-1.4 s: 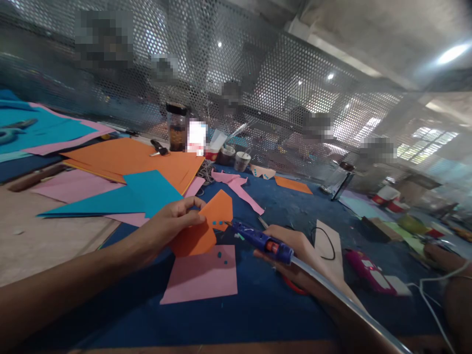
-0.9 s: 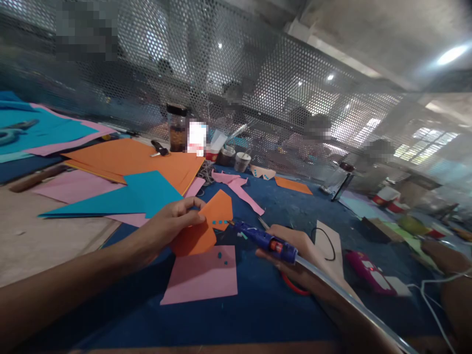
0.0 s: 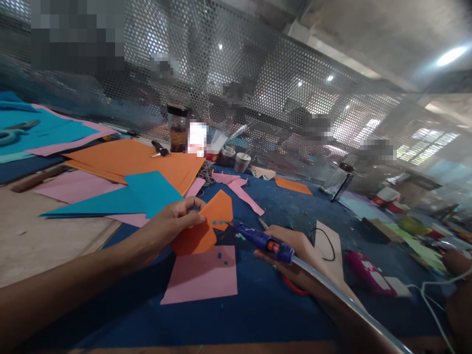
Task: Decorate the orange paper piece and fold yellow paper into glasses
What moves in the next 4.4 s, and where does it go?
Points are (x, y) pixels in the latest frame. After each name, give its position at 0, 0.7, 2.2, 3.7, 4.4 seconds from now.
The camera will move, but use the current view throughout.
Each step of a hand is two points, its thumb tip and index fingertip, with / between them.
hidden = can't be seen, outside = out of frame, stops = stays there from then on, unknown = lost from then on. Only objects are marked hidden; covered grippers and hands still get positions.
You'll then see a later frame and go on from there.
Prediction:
orange paper cutout: (206, 224) (207, 224) (222, 231) (240, 217) (235, 219)
blue hot glue gun: (263, 243) (260, 242) (280, 208) (291, 206) (284, 207)
left hand: (210, 215)/(200, 216) (211, 215)/(200, 215) (225, 224)/(222, 221) (225, 220)/(226, 215) (217, 208)/(223, 214)
right hand: (257, 256)/(262, 250) (257, 258)/(261, 251) (262, 217)/(260, 218) (268, 212)/(268, 209) (265, 213)/(266, 213)

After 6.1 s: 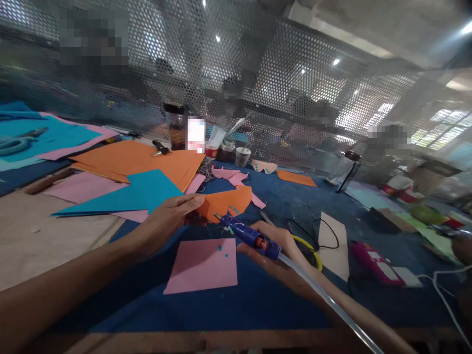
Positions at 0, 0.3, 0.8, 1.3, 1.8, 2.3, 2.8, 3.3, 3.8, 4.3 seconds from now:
blue hot glue gun: (250, 236) (252, 237) (247, 247) (244, 247) (256, 247) (258, 252) (243, 250) stops
left hand: (208, 197)/(210, 207) (208, 197)/(210, 200) (209, 201)/(212, 198) (210, 203)/(209, 204) (208, 199)/(206, 199) (208, 200)/(206, 201) (210, 206)/(211, 205) stops
right hand: (240, 245)/(249, 247) (241, 245)/(248, 246) (247, 254)/(247, 248) (247, 253)/(248, 249) (253, 259)/(259, 254) (256, 265)/(267, 262) (249, 252)/(248, 252) (251, 255)/(247, 252) (254, 256)/(249, 251) (256, 256)/(251, 252)

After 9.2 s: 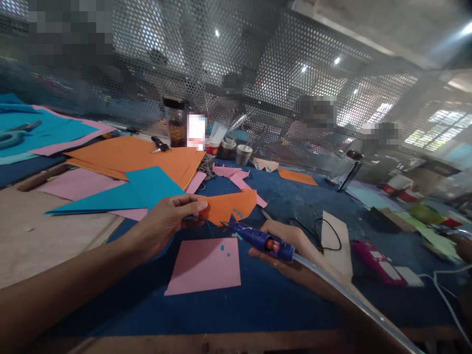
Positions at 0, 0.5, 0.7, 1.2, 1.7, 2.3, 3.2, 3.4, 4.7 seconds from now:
blue hot glue gun: (261, 240) (257, 257) (256, 257) (256, 259) (263, 251) (253, 248) (251, 249) stops
tiny blue paper dot: (229, 255) (229, 255) (229, 255) (229, 255) (225, 244) (217, 221) hidden hidden hidden
right hand: (253, 251)/(265, 251) (261, 267)/(275, 267) (260, 268)/(273, 268) (258, 270)/(273, 270) (261, 264)/(275, 263) (260, 254)/(254, 253) stops

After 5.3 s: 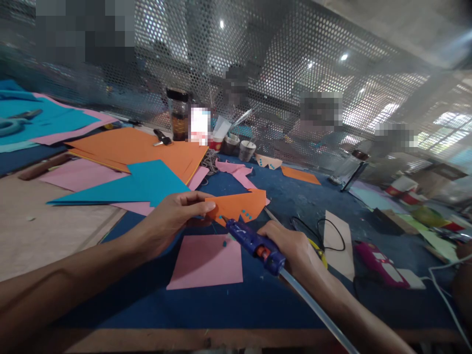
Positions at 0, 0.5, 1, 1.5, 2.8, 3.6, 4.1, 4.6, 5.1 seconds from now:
right hand: (268, 254)/(260, 250) (266, 254)/(259, 252) (261, 253)/(260, 249) (258, 249)/(260, 248) (260, 252)/(259, 249) stops

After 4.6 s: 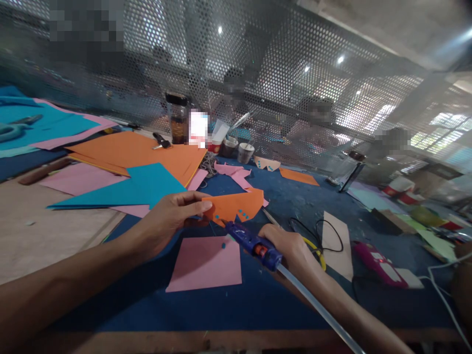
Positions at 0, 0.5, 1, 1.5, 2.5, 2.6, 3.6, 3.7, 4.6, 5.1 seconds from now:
blue hot glue gun: (253, 246) (253, 246) (253, 246) (253, 246) (261, 240) (264, 241) (252, 253) (252, 253) (257, 247) (261, 243)
right hand: (260, 251)/(261, 251) (261, 252)/(263, 253) (264, 251)/(265, 253) (265, 252)/(266, 254) (252, 251)/(260, 249) (255, 253)/(266, 254) (253, 265)/(266, 263) (253, 265)/(266, 263) unknown

